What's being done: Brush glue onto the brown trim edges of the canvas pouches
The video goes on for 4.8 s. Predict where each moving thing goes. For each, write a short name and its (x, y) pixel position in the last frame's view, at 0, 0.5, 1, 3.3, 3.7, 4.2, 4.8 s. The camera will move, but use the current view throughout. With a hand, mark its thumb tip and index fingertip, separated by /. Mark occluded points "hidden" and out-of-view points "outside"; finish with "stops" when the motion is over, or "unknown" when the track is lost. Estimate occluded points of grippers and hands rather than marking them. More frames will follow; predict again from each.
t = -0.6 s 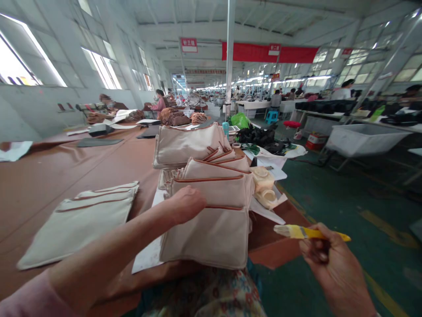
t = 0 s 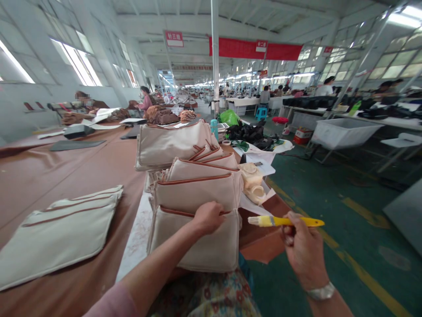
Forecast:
yellow-handled glue brush: (286, 222) (278, 213) (288, 219) hidden (277, 187) (270, 190) (280, 203)
cream canvas pouch with brown trim: (194, 240) (195, 246) (193, 255) (46, 251) stops
cream canvas pouch with brown trim: (195, 194) (195, 194) (195, 194) (174, 201) (196, 201) (199, 235) (203, 267)
left hand: (223, 219)/(221, 219) (223, 234)/(227, 234) (221, 259)/(219, 266) (192, 190)/(191, 185) (217, 183)/(212, 185) (209, 207)/(208, 212) (214, 231)/(216, 234)
right hand: (290, 215)/(290, 224) (275, 204)/(272, 211) (291, 207)/(287, 213) unknown

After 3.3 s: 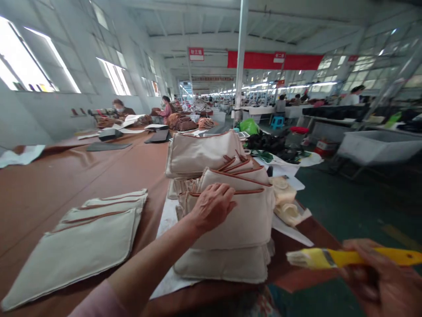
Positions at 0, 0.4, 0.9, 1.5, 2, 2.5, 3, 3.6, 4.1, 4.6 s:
yellow-handled glue brush: hidden (329, 209) (318, 211) (354, 235) (350, 248) (338, 271) (368, 305) outside (328, 265) (297, 240)
cream canvas pouch with brown trim: (226, 219) (238, 221) (250, 271) (267, 313) outside outside outside outside outside outside
left hand: (232, 204)/(229, 198) (255, 198)/(249, 199) (255, 228)/(252, 233) (270, 260)/(268, 264) (280, 282)/(278, 288) outside outside (236, 206)/(232, 241) (232, 254)/(227, 256) (266, 294)/(268, 299)

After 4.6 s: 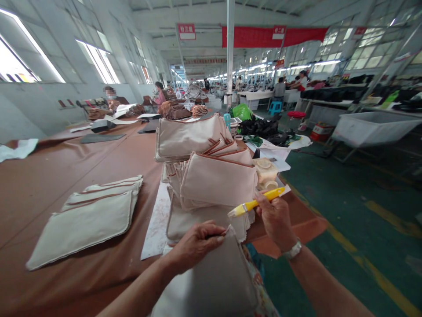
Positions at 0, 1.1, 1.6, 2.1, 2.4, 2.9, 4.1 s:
yellow-handled glue brush: (257, 203) (298, 238) (299, 205) (299, 189) (299, 182) (288, 178) (275, 191)
cream canvas pouch with brown trim: (208, 282) (193, 243) (83, 307) (85, 231) stops
cream canvas pouch with brown trim: (219, 181) (219, 181) (219, 181) (219, 181) (219, 182) (216, 196) (219, 250)
left hand: (227, 239)/(230, 244) (217, 270)/(218, 267) (58, 260)/(52, 261) (156, 172)/(157, 164) (226, 165)/(226, 161) (223, 174)/(223, 175) (234, 213)/(240, 211)
right hand: (256, 195)/(258, 204) (290, 233)/(286, 239) unknown

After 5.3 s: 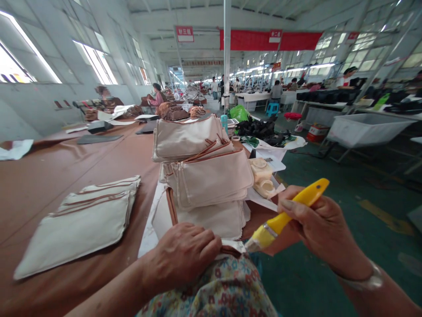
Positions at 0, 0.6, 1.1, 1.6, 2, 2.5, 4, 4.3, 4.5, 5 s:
yellow-handled glue brush: (288, 217) (284, 212) (283, 209) (239, 202) (229, 198) (252, 197) hidden (296, 181) (283, 180) (280, 178)
cream canvas pouch with brown trim: (198, 247) (245, 257) (174, 251) (176, 258) (184, 268) (185, 265) (71, 237) stops
cream canvas pouch with brown trim: (215, 180) (215, 180) (215, 180) (215, 180) (215, 180) (215, 180) (215, 180) (211, 181) (216, 184) (207, 189)
left hand: (218, 251)/(215, 250) (254, 256)/(229, 246) (190, 205)/(185, 199) (189, 216)/(192, 218) (196, 230)/(198, 230) (197, 236)/(201, 236) (118, 185)/(118, 177) (204, 166)/(204, 160) (218, 161)/(213, 160) (217, 168)/(217, 167)

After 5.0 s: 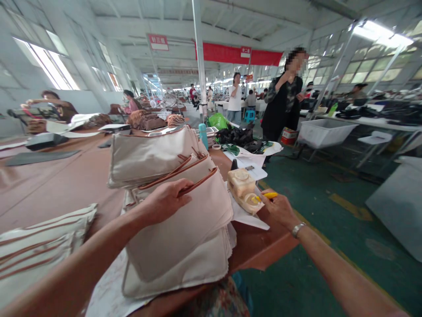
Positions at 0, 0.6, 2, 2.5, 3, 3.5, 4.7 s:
yellow-handled glue brush: (266, 196) (277, 209) (257, 278) (279, 312) (381, 251) (248, 240) (242, 234)
cream canvas pouch with brown trim: (181, 225) (179, 259) outside (176, 315) (172, 294) (161, 278) (169, 313)
left hand: (191, 197)/(192, 194) (191, 221)/(189, 227) outside outside/(188, 316) (176, 242)/(164, 273) (166, 234)/(159, 226) outside
right hand: (262, 197)/(261, 198) (274, 206)/(273, 206) (259, 251)/(259, 259) (270, 271)/(271, 282) (395, 234)/(401, 249) (251, 230)/(256, 241) (241, 219)/(247, 229)

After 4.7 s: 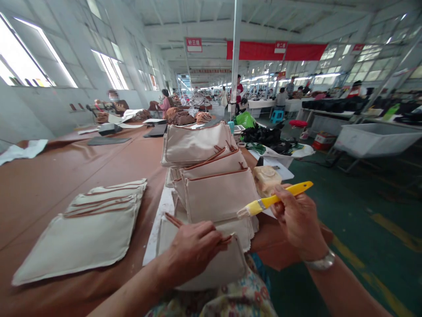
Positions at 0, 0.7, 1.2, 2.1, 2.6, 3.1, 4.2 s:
yellow-handled glue brush: (275, 199) (272, 264) (280, 216) (285, 186) (290, 187) (309, 201) (313, 214)
cream canvas pouch with brown trim: (203, 257) (187, 253) outside (95, 237) stops
cream canvas pouch with brown trim: (221, 195) (221, 195) (221, 195) (224, 195) (216, 205) (213, 237) (213, 248)
left hand: (222, 243)/(219, 244) (205, 269)/(201, 265) (58, 242)/(36, 258) (231, 176)/(225, 179) (216, 193)/(215, 198) (225, 208)/(222, 212) (220, 242)/(221, 241)
right hand: (276, 187)/(279, 197) (263, 252)/(262, 261) unknown

